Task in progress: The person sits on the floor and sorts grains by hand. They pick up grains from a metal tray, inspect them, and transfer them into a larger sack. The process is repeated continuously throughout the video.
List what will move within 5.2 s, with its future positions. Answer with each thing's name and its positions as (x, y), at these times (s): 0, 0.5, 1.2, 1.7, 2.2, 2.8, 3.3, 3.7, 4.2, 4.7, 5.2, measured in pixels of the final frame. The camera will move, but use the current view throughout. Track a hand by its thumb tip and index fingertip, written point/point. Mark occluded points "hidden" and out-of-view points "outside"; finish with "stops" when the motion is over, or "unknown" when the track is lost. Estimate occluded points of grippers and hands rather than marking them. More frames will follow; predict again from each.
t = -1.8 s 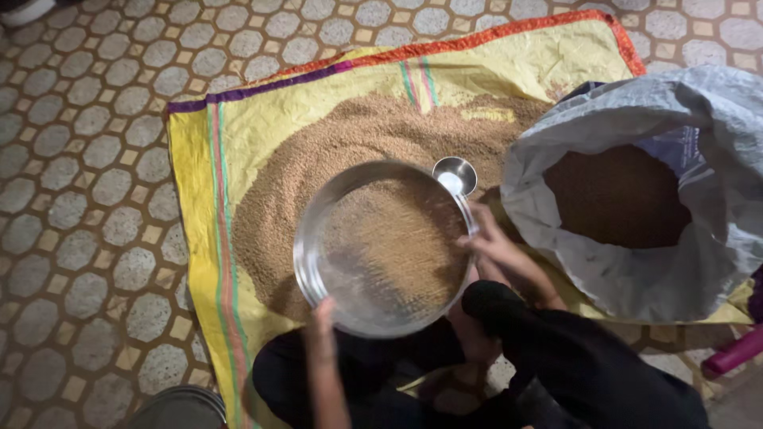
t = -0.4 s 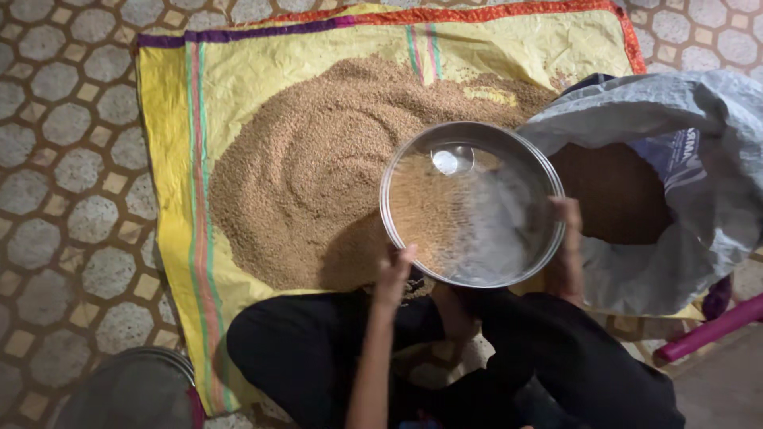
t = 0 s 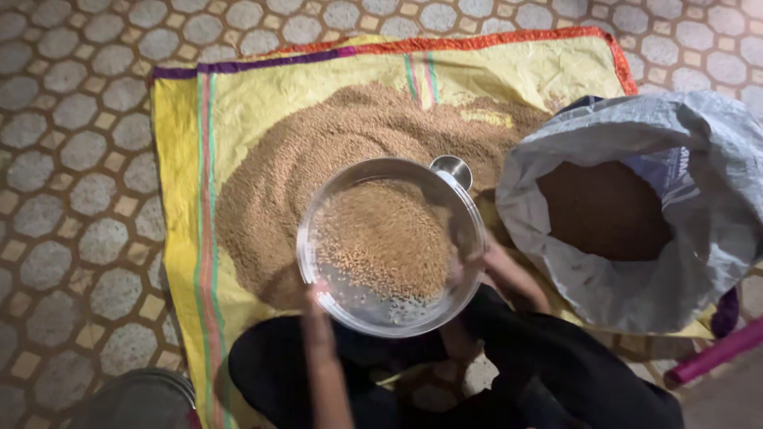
round steel mesh sieve: (391, 248) (430, 230) (445, 198) (448, 191) (447, 190) (435, 214) (426, 217) (423, 211) (454, 216) (445, 224) (435, 229)
left hand: (359, 275)/(344, 255) (370, 255)/(361, 240) (377, 248)/(371, 231) (385, 249)/(356, 225) (380, 251)/(353, 225) (368, 254)/(361, 228) (363, 262)/(349, 256) (367, 268)/(345, 238) (393, 271)/(372, 247) (374, 267)/(341, 257) (411, 269)/(369, 251)
right hand: (479, 253)/(473, 223) (499, 239)/(491, 226) (531, 231)/(514, 223) (534, 231)/(506, 231) (535, 227)/(505, 219) (530, 235)/(523, 214) (510, 234)/(506, 210) (500, 246)/(498, 216) (541, 227)/(546, 207) (535, 237)/(521, 231) (515, 243)/(512, 220)

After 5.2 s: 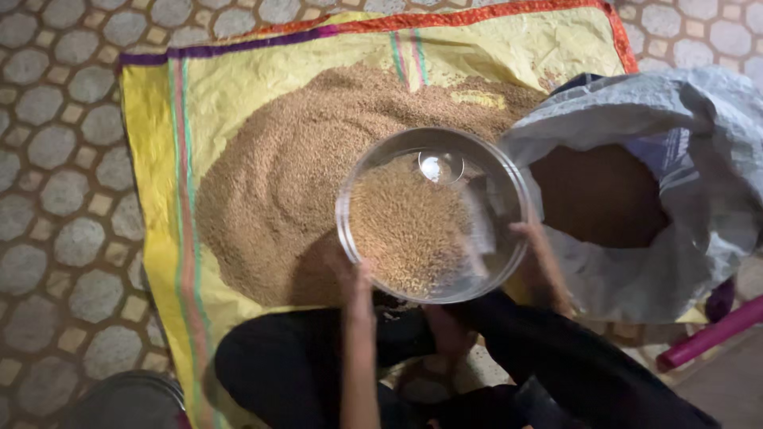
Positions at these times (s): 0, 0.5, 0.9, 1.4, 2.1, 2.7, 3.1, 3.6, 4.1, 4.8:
round steel mesh sieve: (434, 216) (422, 222) (453, 215) (440, 237) (443, 251) (410, 220) (400, 223) (400, 225) (399, 223) (389, 234)
left hand: (409, 257)/(367, 239) (313, 258)/(335, 236) (394, 232)/(426, 218) (403, 259)/(432, 244) (408, 271)/(436, 253) (318, 230)/(318, 212) (364, 225)/(355, 205) (377, 231)/(380, 220) (349, 237)/(345, 223) (326, 244)/(313, 224)
right hand: (516, 230)/(514, 205) (503, 237)/(498, 209) (542, 250)/(543, 199) (515, 275)/(498, 246) (502, 190)/(503, 139) (468, 213)/(469, 197) (457, 218)/(460, 200) (457, 224)/(458, 202) (458, 222)/(457, 203) (448, 230)/(451, 213)

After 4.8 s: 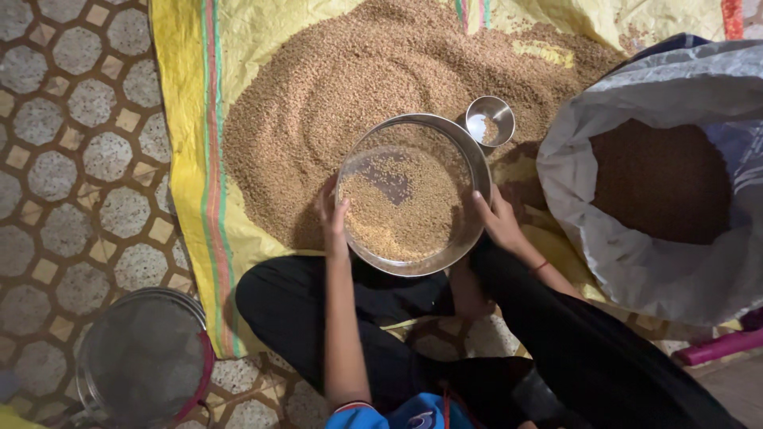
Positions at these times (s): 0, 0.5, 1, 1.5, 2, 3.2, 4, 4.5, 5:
round steel mesh sieve: (412, 195) (412, 198) (421, 196) (422, 201) (423, 199) stops
left hand: (346, 201)/(333, 178) (352, 218)/(339, 185) (361, 213)/(344, 181) (362, 212)/(347, 184) (360, 210)/(347, 185) (364, 213)/(347, 190) (369, 215)/(356, 187) stops
right hand: (476, 196)/(480, 178) (421, 256)/(420, 253) (419, 239)/(419, 236) (412, 215)/(409, 207) (413, 212)/(420, 214) (427, 226)/(411, 200) (399, 254)/(372, 233) (394, 232)/(386, 222) (395, 233)/(389, 225)

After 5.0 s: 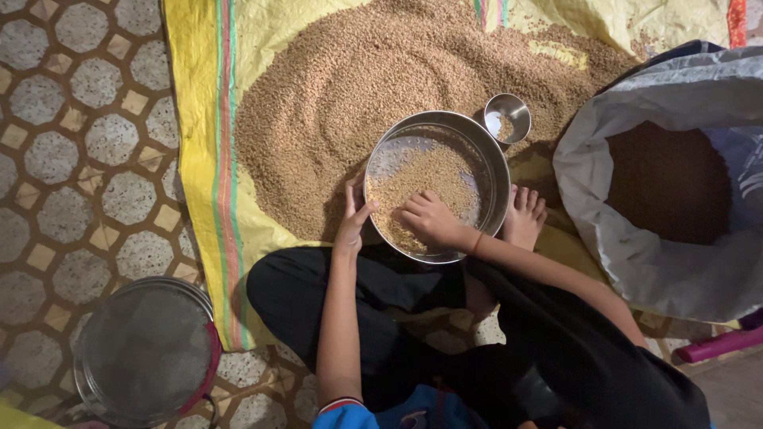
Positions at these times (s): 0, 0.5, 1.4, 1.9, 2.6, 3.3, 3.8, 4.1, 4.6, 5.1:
left hand: (377, 204)/(366, 178) (376, 203)/(356, 180) (375, 172)/(360, 157) (371, 159)/(361, 144) (365, 176)/(362, 154) (366, 181)/(361, 158) (366, 188)/(359, 162) (365, 189)/(357, 164) (363, 187)/(356, 164) (362, 180)/(354, 157)
right hand: (403, 222)/(397, 215) (512, 204)/(519, 201) (470, 201)/(466, 184) (428, 160)/(457, 132) (430, 228)/(415, 212) (436, 223)/(432, 218) (442, 207)/(431, 210) (420, 245)/(411, 245) (455, 205)/(459, 175) (443, 226)/(448, 210)

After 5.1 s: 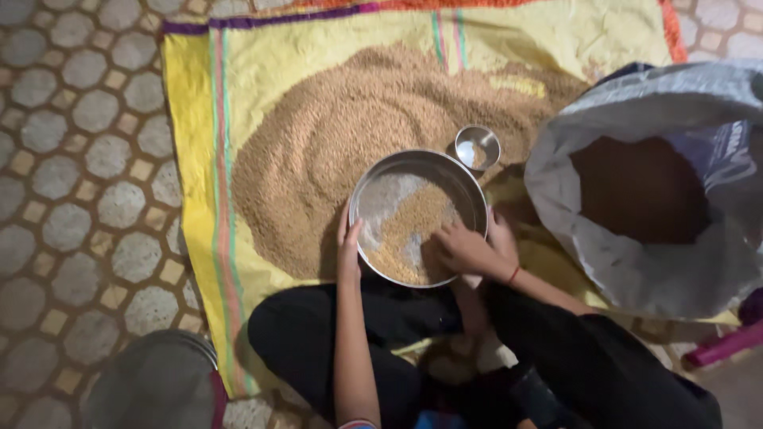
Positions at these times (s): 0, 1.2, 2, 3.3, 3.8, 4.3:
round steel mesh sieve: (417, 219) (419, 221) (415, 225) (409, 223) (419, 214) (532, 202)
left hand: (360, 220)/(352, 201) (363, 220)/(351, 199) (358, 228)/(350, 205) (349, 229)/(357, 223) (359, 230)/(361, 221) (466, 205)/(440, 191)
right hand: (440, 255)/(442, 239) (430, 218)/(423, 211) (440, 236)/(419, 228) (450, 230)/(449, 217) (449, 251)/(449, 221) (646, 232)/(626, 208)

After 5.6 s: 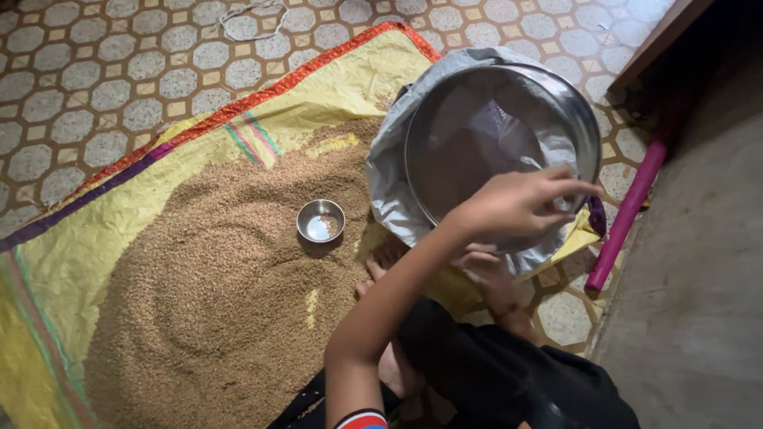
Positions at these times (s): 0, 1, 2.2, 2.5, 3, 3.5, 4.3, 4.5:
round steel mesh sieve: (502, 155) (421, 226) (137, 331) stops
left hand: (577, 222)/(602, 192) (375, 335)/(374, 299) (253, 353)/(241, 363) (258, 343)/(251, 348) (269, 336)/(287, 315) (276, 343)/(290, 315) (178, 340)/(203, 308) (147, 357)/(152, 342)
right hand: (505, 231)/(473, 236) (440, 259)/(427, 267) (289, 297)/(286, 272) (281, 315)/(274, 294) (284, 331)/(284, 310) (269, 339)/(261, 313) (196, 300)/(197, 266) (211, 306)/(213, 264)

